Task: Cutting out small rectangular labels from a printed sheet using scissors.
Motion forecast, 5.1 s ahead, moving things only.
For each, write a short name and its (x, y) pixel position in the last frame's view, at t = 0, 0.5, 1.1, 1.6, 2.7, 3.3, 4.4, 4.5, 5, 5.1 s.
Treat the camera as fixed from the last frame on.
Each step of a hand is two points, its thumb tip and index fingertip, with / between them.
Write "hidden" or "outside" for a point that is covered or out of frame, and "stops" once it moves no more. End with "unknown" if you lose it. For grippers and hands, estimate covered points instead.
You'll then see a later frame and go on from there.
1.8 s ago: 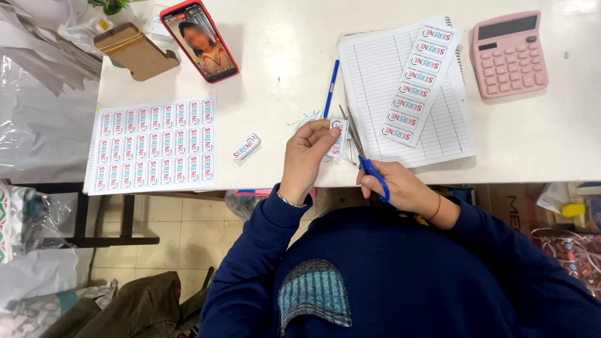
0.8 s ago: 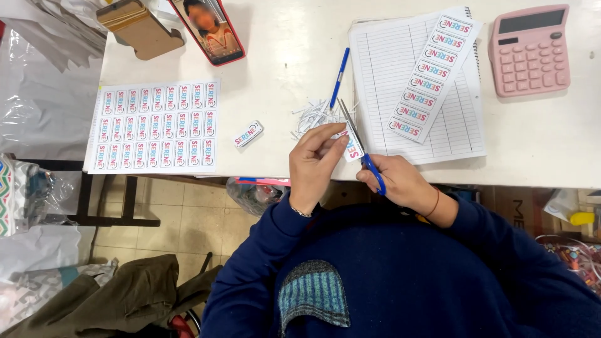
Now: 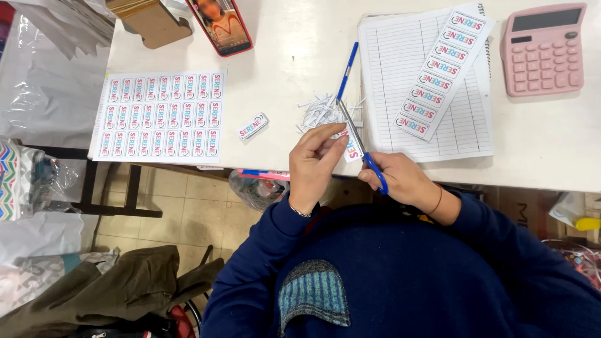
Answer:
blue-handled scissors: (366, 154) (363, 149) (351, 143) (303, 112) (271, 104) (385, 131) (453, 175) (452, 174) (413, 172) (396, 175)
small Serene label: (349, 145) (342, 142) (305, 138) (268, 137) (258, 127) stops
strip of Serene labels: (443, 74) (443, 74) (443, 74) (443, 74) (443, 74) (443, 74) (403, 48) (431, 59) (435, 78) (413, 81)
left hand: (344, 141)/(343, 127) (338, 139)/(331, 118) (316, 137)/(307, 118) (257, 138)/(264, 133) (253, 137)/(251, 128) (343, 145)/(345, 131) (396, 126)/(399, 106) (398, 137)/(408, 110) (370, 157)/(387, 127) (349, 159)/(365, 129)
right hand: (359, 171)/(369, 178) (358, 166)/(366, 178) (343, 164)/(345, 170) (286, 138)/(288, 140) (273, 121)/(289, 122) (371, 147)/(377, 154) (452, 203)/(468, 198) (452, 204)/(466, 192) (419, 206)/(428, 187) (401, 208)/(412, 189)

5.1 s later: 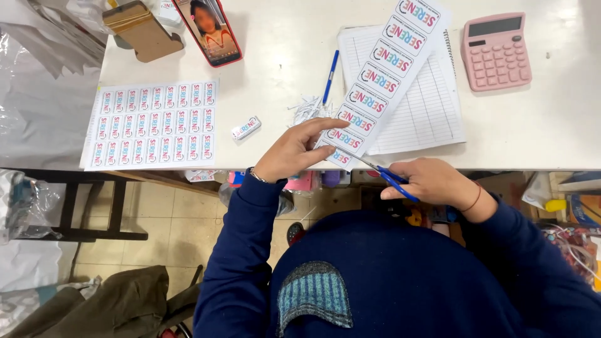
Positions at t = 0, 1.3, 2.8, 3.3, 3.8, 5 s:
blue-handled scissors: (377, 169) (295, 198) (412, 168) (382, 153) (345, 159) (313, 182)
strip of Serene labels: (385, 80) (314, 127) (373, 80) stops
small Serene label: hidden hidden (370, 107) (350, 118) (316, 114) (293, 140)
left hand: (334, 152)/(346, 123) (240, 177)/(261, 153) (355, 109)/(355, 100) (342, 133)/(341, 121) (316, 134)/(319, 124) (296, 163)/(294, 153)
right hand: (384, 198)/(393, 182) (288, 222)/(317, 226) (410, 189)/(421, 201) (382, 173)/(388, 183) (343, 182)/(345, 180) (295, 202)/(304, 201)

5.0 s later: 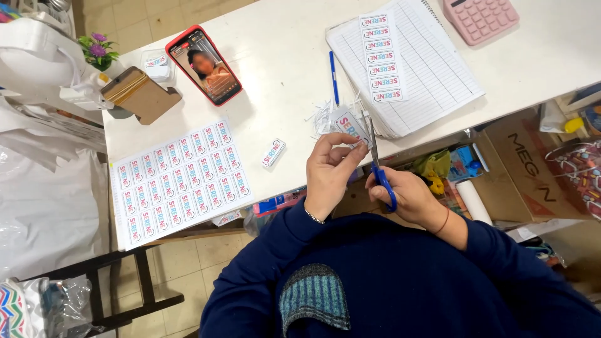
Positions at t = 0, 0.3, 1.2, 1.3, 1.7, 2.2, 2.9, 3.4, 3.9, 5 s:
blue-handled scissors: (377, 165) (397, 155) (455, 114) (451, 118) (440, 122) (392, 140) (338, 172) (340, 171) (348, 154) (398, 129)
small Serene label: (350, 129) (375, 116) (442, 75) (430, 86) (422, 95) (368, 120) (316, 158) (319, 156) (326, 136) (385, 119)
left hand: (362, 150)/(354, 142) (382, 137)/(375, 127) (443, 85)/(405, 69) (434, 90)/(423, 90) (428, 94)/(424, 110) (373, 118)/(372, 137) (310, 152)/(310, 167) (315, 148)/(316, 158) (323, 128)/(329, 131) (380, 112)/(382, 121)
right hand: (369, 191)/(371, 189) (392, 179)/(395, 179) (459, 135)/(462, 143) (456, 139)/(460, 144) (447, 142)/(447, 146) (398, 161)/(412, 166) (336, 195)/(344, 197) (332, 190)/(340, 194) (342, 170)/(351, 183) (397, 145)/(409, 157)

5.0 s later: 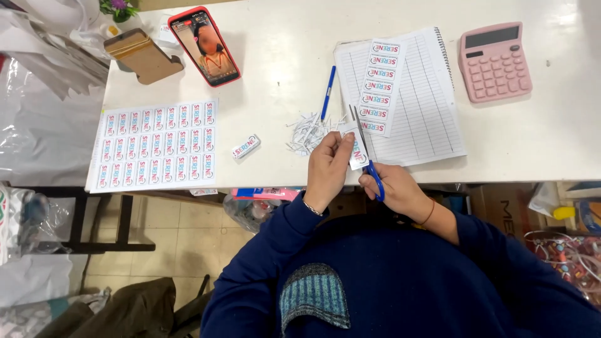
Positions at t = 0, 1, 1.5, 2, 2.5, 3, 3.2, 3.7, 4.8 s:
blue-handled scissors: (368, 160) (332, 166) (311, 165) (309, 168) (325, 167) (349, 162) (358, 158) (370, 162) (355, 161)
small Serene label: (354, 146) (315, 161) (292, 154) (292, 154) (296, 150) (319, 144) (332, 143) (338, 142) (329, 145)
left hand: (350, 138)/(352, 147) (311, 150)/(314, 157) (288, 145)/(294, 150) (289, 146)/(291, 154) (298, 141)/(294, 148) (322, 133)/(322, 134) (335, 133)/(343, 143) (346, 139)/(351, 146) (338, 144)/(339, 155)
right hand: (360, 175)/(371, 190) (330, 188)/(337, 193) (301, 185)/(310, 191) (294, 185)/(304, 192) (311, 187)/(322, 192) (340, 183)/(349, 187) (350, 178)/(359, 185) (366, 184)/(375, 185) (351, 182)/(360, 189)

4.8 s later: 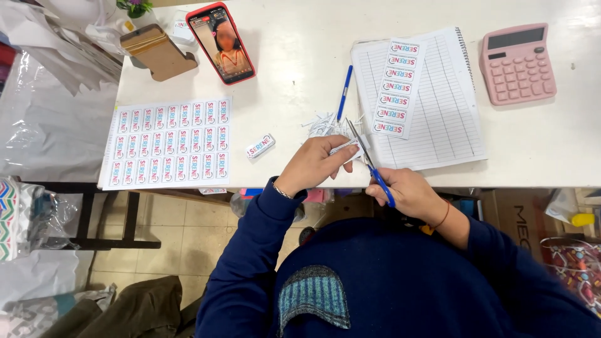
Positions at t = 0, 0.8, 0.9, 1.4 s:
blue-handled scissors: (371, 165) (332, 162) (331, 166) (333, 174)
small Serene label: (346, 149) (309, 142) (307, 146) (305, 150)
left hand: (355, 148)/(356, 159) (317, 142)/(325, 149) (315, 145)/(320, 156) (312, 151)/(317, 161)
right hand: (367, 187)/(376, 193) (321, 181)/(329, 192) (320, 188)/(326, 196) (318, 192)/(329, 197)

